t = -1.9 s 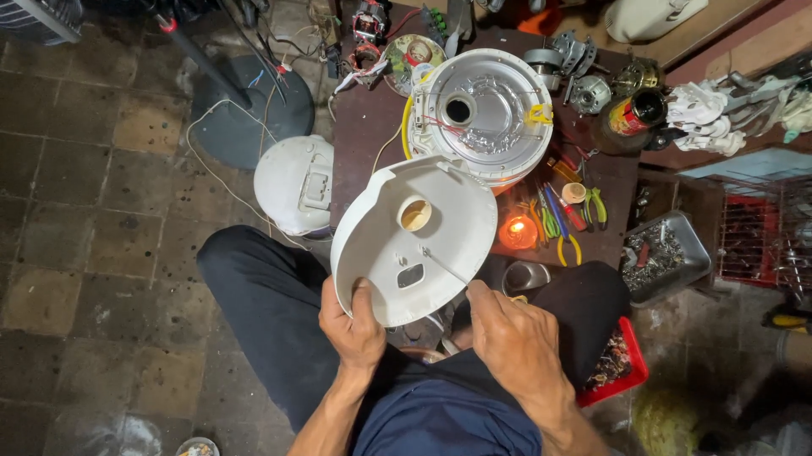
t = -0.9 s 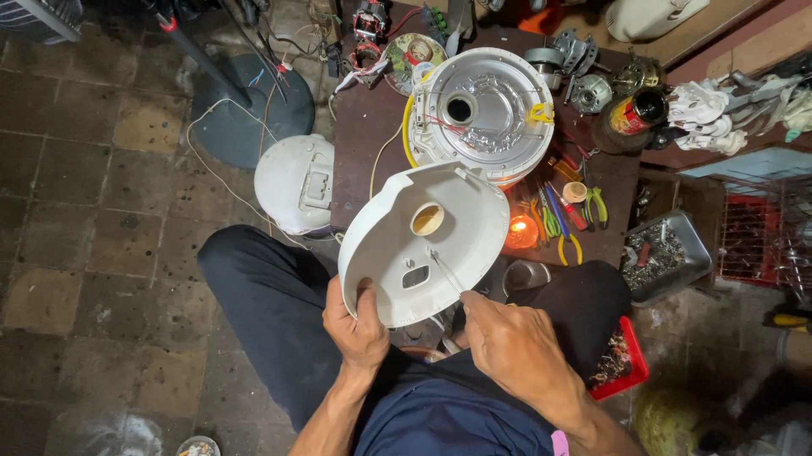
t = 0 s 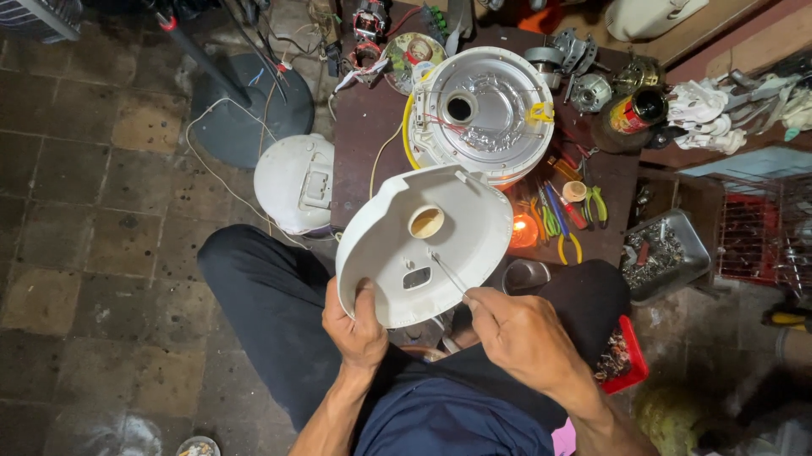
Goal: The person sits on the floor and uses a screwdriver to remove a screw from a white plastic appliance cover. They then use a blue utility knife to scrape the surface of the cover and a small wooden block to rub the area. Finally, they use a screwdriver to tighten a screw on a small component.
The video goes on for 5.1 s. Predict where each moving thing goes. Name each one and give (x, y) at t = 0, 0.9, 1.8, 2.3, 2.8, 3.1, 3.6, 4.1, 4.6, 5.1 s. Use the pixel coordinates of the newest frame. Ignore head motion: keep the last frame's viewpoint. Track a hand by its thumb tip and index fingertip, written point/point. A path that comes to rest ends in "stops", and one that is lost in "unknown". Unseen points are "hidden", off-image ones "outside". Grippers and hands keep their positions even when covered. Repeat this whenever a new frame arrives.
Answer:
white plastic appliance cover: (424, 244) (414, 236) (412, 238) (418, 240) (413, 239) (414, 239) (413, 237) (418, 239) (407, 236) (389, 231)
thin metal screwdriver: (452, 276) (454, 272) (451, 277) (451, 276) (456, 271) (448, 277) (456, 272) (466, 269) (486, 267) (543, 248)
left hand: (364, 286)/(366, 282) (356, 280)/(353, 262) (354, 281)/(346, 260) (359, 288)/(361, 287) (355, 286)/(358, 280) (355, 285)/(355, 273) (355, 280)/(349, 256) (360, 281)/(355, 259) (354, 275)/(354, 253) (340, 256)/(351, 257)
right hand: (476, 307)/(467, 303) (476, 311)/(470, 298) (483, 314)/(479, 311) (478, 309)/(471, 299) (482, 306)/(476, 301) (476, 310)/(472, 310) (481, 308)/(476, 300) (488, 297)/(475, 291) (521, 284)/(515, 276) (557, 260)/(557, 260)

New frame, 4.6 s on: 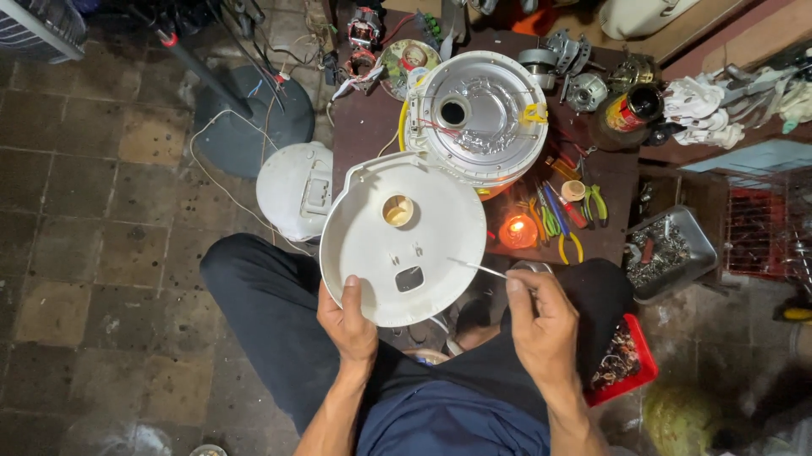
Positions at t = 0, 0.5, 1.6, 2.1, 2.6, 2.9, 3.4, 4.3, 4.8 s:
white plastic appliance cover: (402, 239) (384, 235) stops
thin metal screwdriver: (481, 267) (541, 247) stops
left hand: (350, 279)/(350, 258) (336, 261)/(347, 261) (324, 270)/(327, 243) stops
right hand: (515, 283)/(509, 276) (555, 259)/(555, 259) stops

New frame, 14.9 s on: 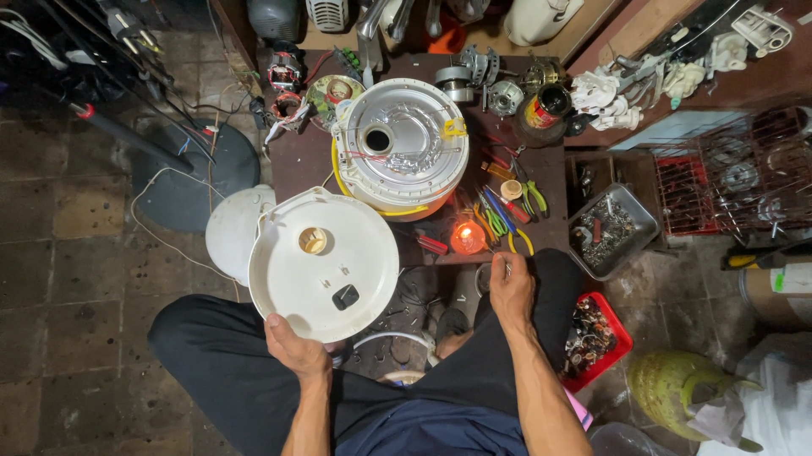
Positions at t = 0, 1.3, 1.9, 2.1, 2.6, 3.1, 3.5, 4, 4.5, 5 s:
white plastic appliance cover: (324, 266) (325, 267) (324, 266) (325, 265) (338, 267) (353, 272) (358, 273) stops
thin metal screwdriver: (488, 248) (488, 248) (488, 249) (489, 249) (437, 283) (371, 305) stops
left hand: (275, 317)/(275, 287) (276, 317)/(279, 287) (275, 317)/(279, 287) (276, 316)/(282, 290) (285, 318)/(292, 295) (292, 324)/(310, 301) (301, 326)/(319, 315) (304, 324)/(320, 307) stops
right hand: (500, 260)/(498, 259) (500, 260)/(499, 261) (500, 260)/(498, 260) (501, 261)/(501, 260) (461, 306)/(462, 300) (396, 324)/(398, 319) (394, 322)/(395, 320) (394, 323)/(394, 319) (391, 323)/(388, 323) (389, 321)/(387, 321)

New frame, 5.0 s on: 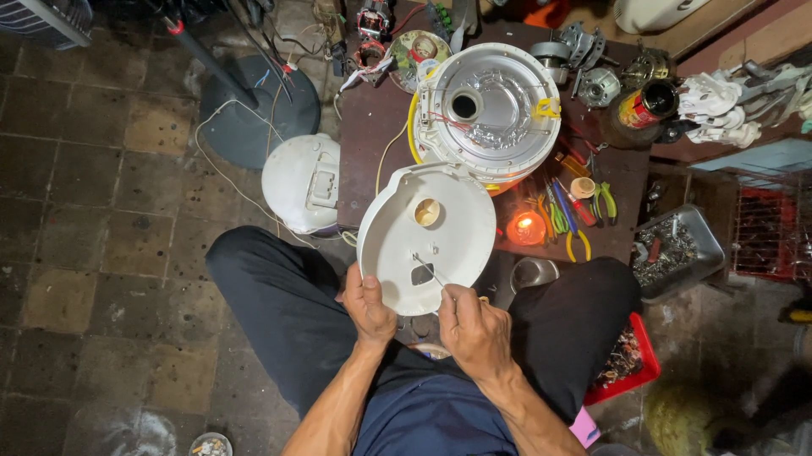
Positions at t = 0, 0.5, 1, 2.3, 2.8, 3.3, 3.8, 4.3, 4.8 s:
white plastic appliance cover: (426, 239) (425, 241) (427, 243) (437, 248) stops
thin metal screwdriver: (433, 274) (430, 275) (430, 274) (444, 263) stops
left hand: (368, 279)/(380, 262) (367, 280)/(378, 264) (372, 280)/(378, 264) (392, 280)/(390, 264) stops
right hand: (449, 292)/(448, 293) (445, 293)/(444, 294) (443, 292)/(442, 291) (455, 267)/(462, 270) (459, 262)/(466, 271) (458, 260)/(465, 268) (450, 268)/(465, 282) stops

